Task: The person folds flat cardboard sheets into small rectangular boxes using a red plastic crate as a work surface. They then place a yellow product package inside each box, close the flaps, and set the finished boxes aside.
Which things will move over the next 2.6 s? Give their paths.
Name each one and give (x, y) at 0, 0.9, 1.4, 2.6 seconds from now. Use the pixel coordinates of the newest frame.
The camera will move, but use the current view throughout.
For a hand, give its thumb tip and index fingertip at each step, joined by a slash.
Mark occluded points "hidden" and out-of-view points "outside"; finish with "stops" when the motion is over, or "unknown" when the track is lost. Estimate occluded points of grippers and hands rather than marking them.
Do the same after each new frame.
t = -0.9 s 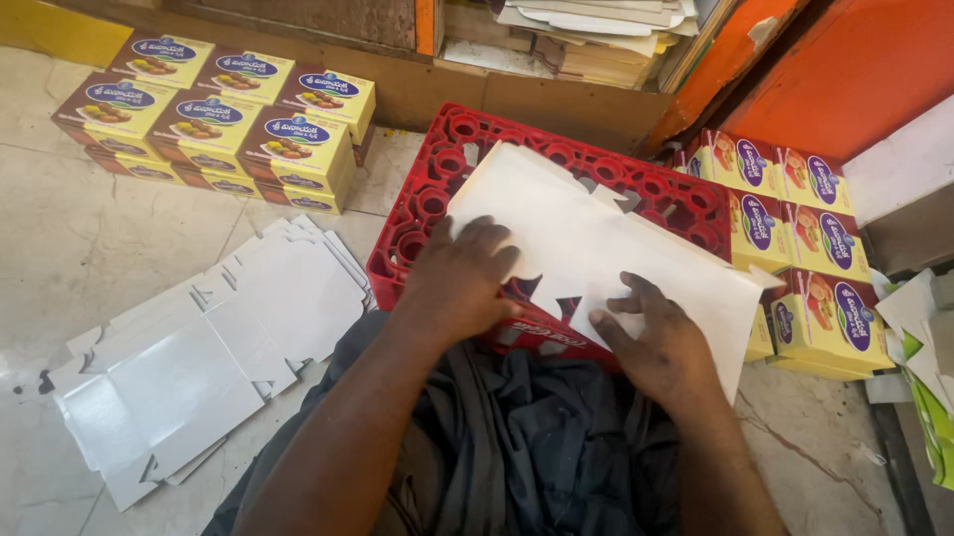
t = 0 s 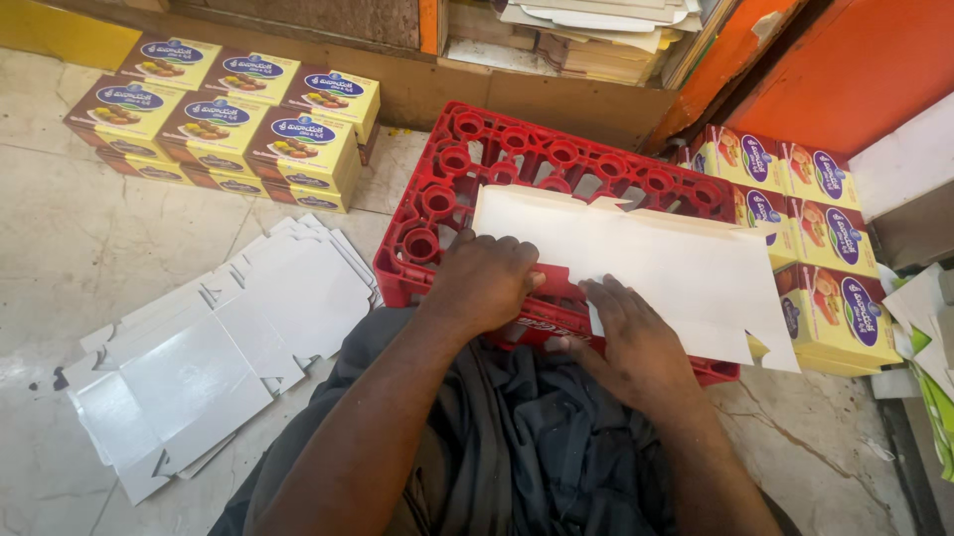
left hand: (540, 279)/(521, 267) (494, 255)/(477, 212) (549, 281)/(532, 231) (554, 305)/(562, 271)
right hand: (562, 343)/(592, 280) (529, 352)/(562, 277) (526, 351)/(555, 280) (588, 352)/(608, 281)

